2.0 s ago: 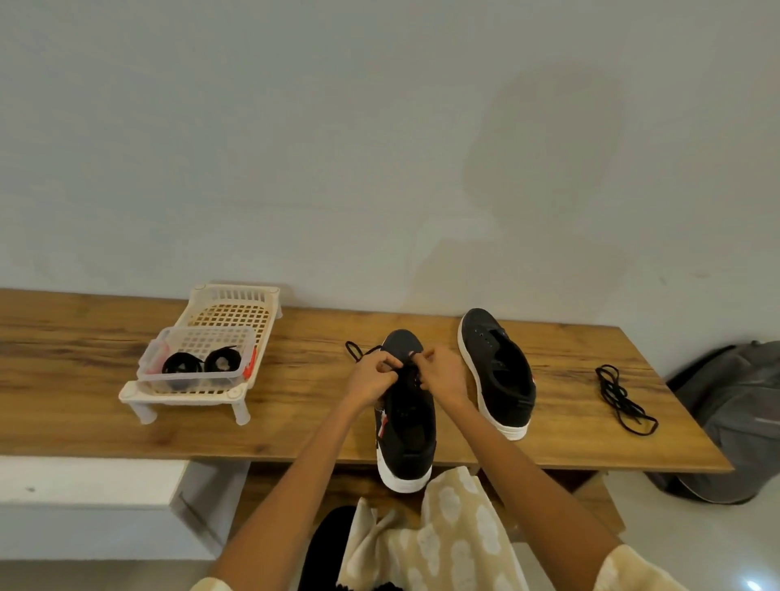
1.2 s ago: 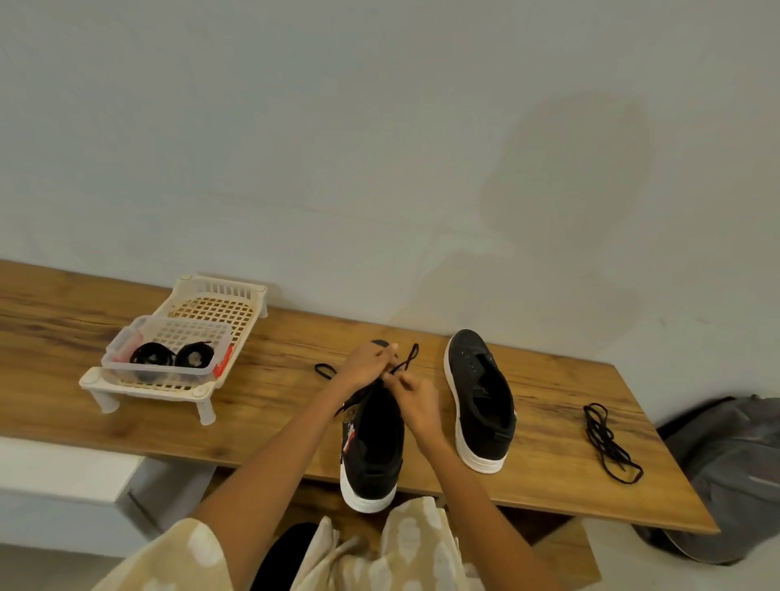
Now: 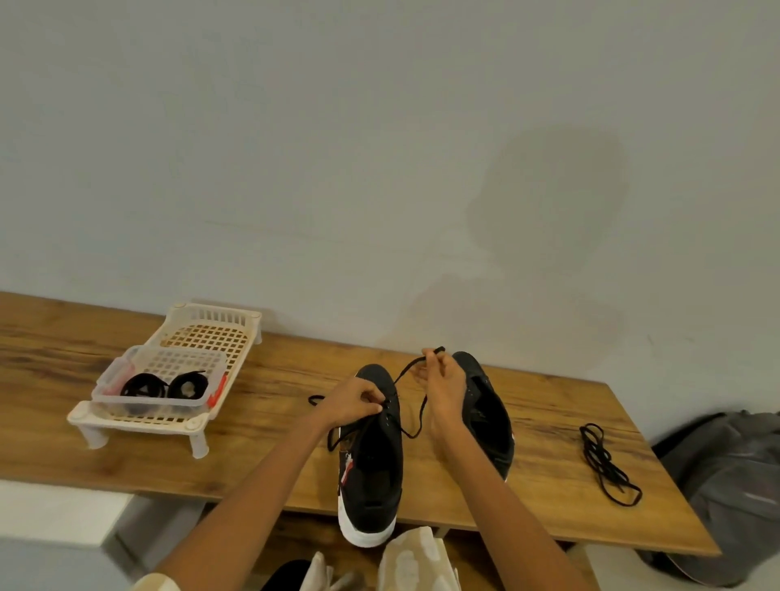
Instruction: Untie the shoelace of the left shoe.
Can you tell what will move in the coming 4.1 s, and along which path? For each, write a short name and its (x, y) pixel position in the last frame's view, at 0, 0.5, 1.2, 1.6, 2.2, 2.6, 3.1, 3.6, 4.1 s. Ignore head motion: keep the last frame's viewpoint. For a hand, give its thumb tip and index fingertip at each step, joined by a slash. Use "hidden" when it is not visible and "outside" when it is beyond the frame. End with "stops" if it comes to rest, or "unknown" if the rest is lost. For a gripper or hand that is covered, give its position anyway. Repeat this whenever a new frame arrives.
thin black shoelace: (406, 375) (417, 415) (379, 397) (379, 389) (389, 380) (401, 376) (394, 387) (406, 411) (388, 412)
left hand: (379, 407)/(382, 402) (364, 417)/(373, 407) (383, 385)/(379, 392) (378, 380)/(381, 392) (402, 345)/(401, 356) (374, 396)/(373, 404) (380, 379)/(380, 381) (371, 398)/(372, 397) (352, 394)/(357, 401)
right hand: (428, 352)/(419, 358) (418, 414)/(411, 428) (369, 408)/(366, 410) (387, 365)/(385, 374) (363, 394)/(362, 408) (421, 328)/(415, 333) (362, 398)/(369, 418) (413, 386)/(405, 398) (372, 395)/(374, 393)

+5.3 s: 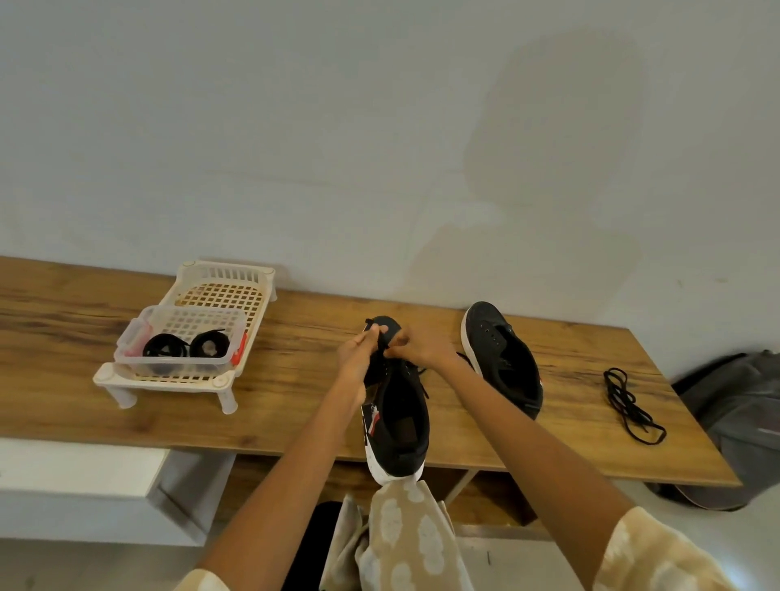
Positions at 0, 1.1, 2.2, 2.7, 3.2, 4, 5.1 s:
thin black shoelace: (388, 347) (364, 299) (334, 344) (333, 343) (362, 333) (370, 306) (329, 334)
left hand: (379, 327)/(389, 331) (399, 344)/(405, 345) (394, 344)/(395, 341) (379, 338)/(383, 342) (388, 338)/(390, 340) (401, 340)/(400, 341) (367, 331)/(377, 332)
right hand: (383, 349)/(389, 358) (364, 289)/(366, 292) (411, 356)/(404, 345) (402, 343)/(393, 341) (377, 316)/(395, 307) (357, 269)/(360, 278) (379, 342)/(380, 343)

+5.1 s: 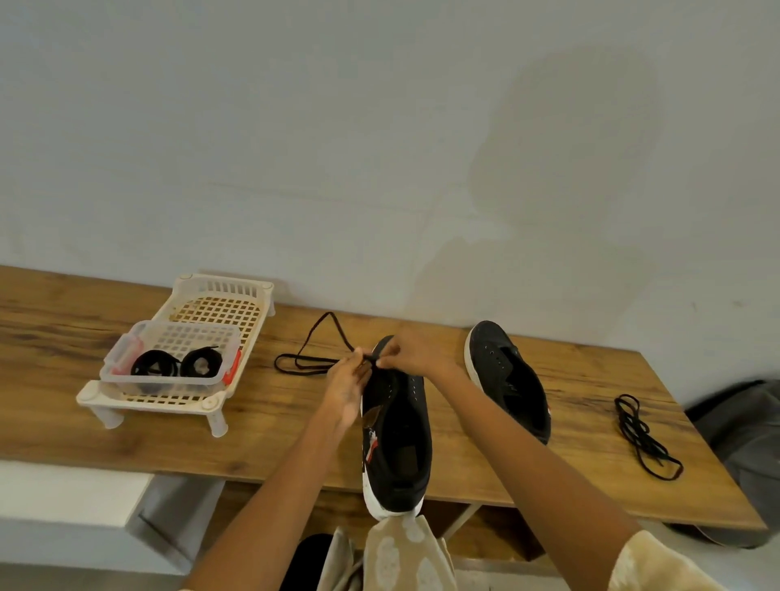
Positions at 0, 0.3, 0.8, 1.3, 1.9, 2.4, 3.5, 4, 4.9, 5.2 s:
thin black shoelace: (327, 353) (322, 359) (316, 359) (332, 358) (415, 340) (397, 353) (434, 378) (420, 390) (380, 340) (378, 345)
left hand: (366, 351)/(376, 353) (368, 366)/(356, 362) (385, 369)/(398, 363) (414, 348)/(400, 362) (406, 340)/(397, 374) (411, 346)/(408, 353) (378, 367)/(380, 372) (367, 344)/(372, 358) (392, 347)/(391, 353) (373, 336)/(384, 341)
right hand: (379, 363)/(380, 364) (402, 365)/(397, 368) (409, 367)/(413, 376) (423, 360)/(419, 369) (432, 319)/(429, 329) (392, 376)/(385, 371) (447, 353)/(442, 361) (403, 355)/(400, 352) (362, 312)/(390, 326) (396, 363)/(399, 368)

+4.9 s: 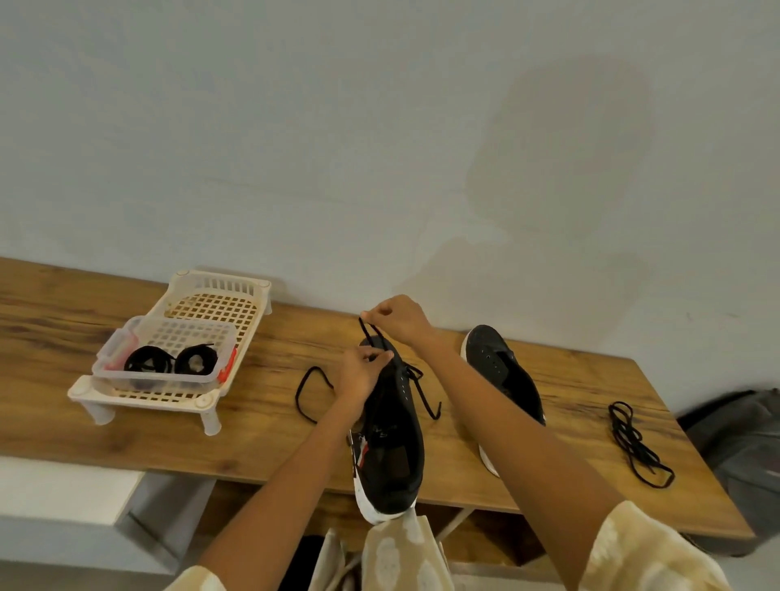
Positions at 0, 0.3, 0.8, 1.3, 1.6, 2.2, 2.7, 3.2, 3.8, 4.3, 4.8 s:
thin black shoelace: (378, 341) (375, 346) (371, 307) (364, 334) (362, 290) (415, 353) (372, 345) (442, 279) (373, 360) (444, 266) (427, 340)
left hand: (389, 348)/(387, 354) (370, 338)/(381, 343) (392, 349)/(397, 350) (389, 341)/(392, 344) (399, 362)/(408, 364) (392, 370)/(379, 355) (367, 365)/(376, 354) (370, 366)/(378, 359) (370, 365)/(372, 359) (369, 366)/(377, 361) (442, 320)/(406, 271)
right hand: (360, 313)/(387, 328) (392, 365)/(396, 370) (373, 273)/(372, 279) (383, 318)/(386, 326) (375, 246)/(373, 252) (445, 364)/(439, 355) (377, 365)/(373, 366) (485, 232)/(480, 230) (381, 357)/(377, 360) (469, 236)/(464, 236) (424, 301)/(420, 305)

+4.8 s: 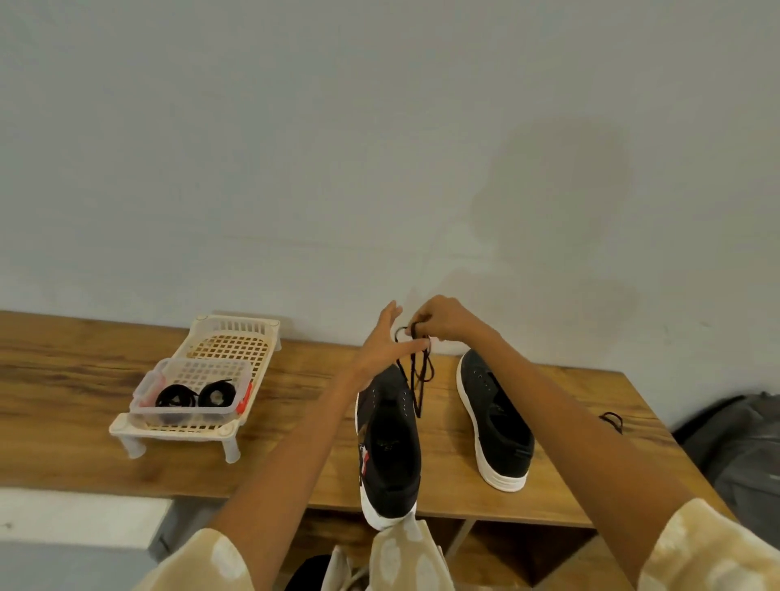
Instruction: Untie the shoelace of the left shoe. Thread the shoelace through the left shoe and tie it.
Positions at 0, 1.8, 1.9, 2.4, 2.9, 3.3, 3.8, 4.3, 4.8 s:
black sneaker with white sole: (389, 444) (389, 444) (389, 444) (389, 444) (392, 444) (406, 419) (402, 411) stops
thin black shoelace: (418, 363) hidden hidden (611, 446) stops
thick black shoelace: (217, 395) (217, 395) (217, 395) (217, 395) (217, 395) (217, 395) (217, 395) (217, 395) (224, 381)

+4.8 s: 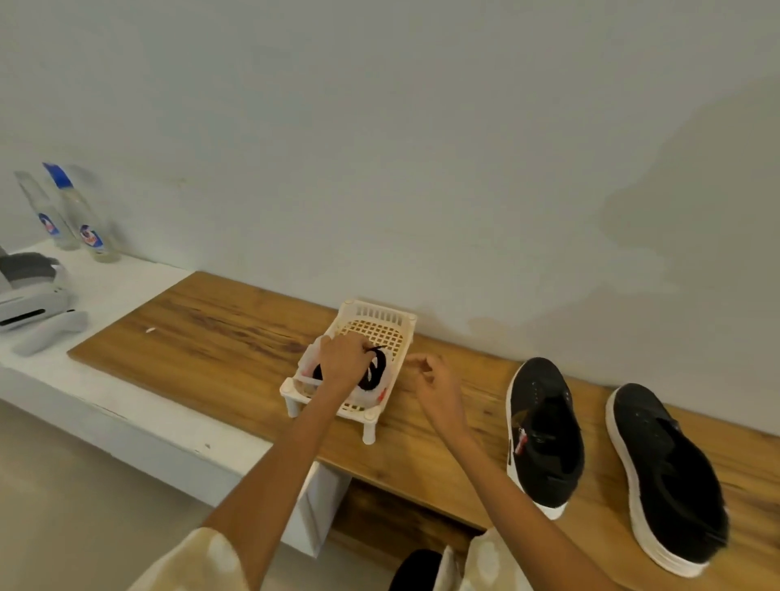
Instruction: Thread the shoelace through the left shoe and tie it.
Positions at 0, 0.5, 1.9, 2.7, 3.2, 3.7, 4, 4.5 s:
black sneaker with white sole: (544, 436) (544, 436) (544, 436) (544, 436) (544, 436) (530, 442) (500, 462) (496, 462)
thick black shoelace: (372, 368) (550, 373) outside (627, 467) (613, 461) (598, 486) (607, 482) (601, 478)
left hand: (370, 346)/(371, 347) (530, 336)/(523, 339) (584, 302)/(595, 305) (638, 408)/(638, 415) (593, 393)/(578, 386) (554, 406)/(549, 407) (535, 432)/(525, 434) (528, 424)/(526, 427)
right hand: (417, 370)/(406, 357) (545, 369)/(542, 359) outside (644, 438)/(619, 413) (677, 420)/(667, 430) (602, 439)/(586, 433) (558, 435)/(554, 458) (547, 429)/(542, 439)

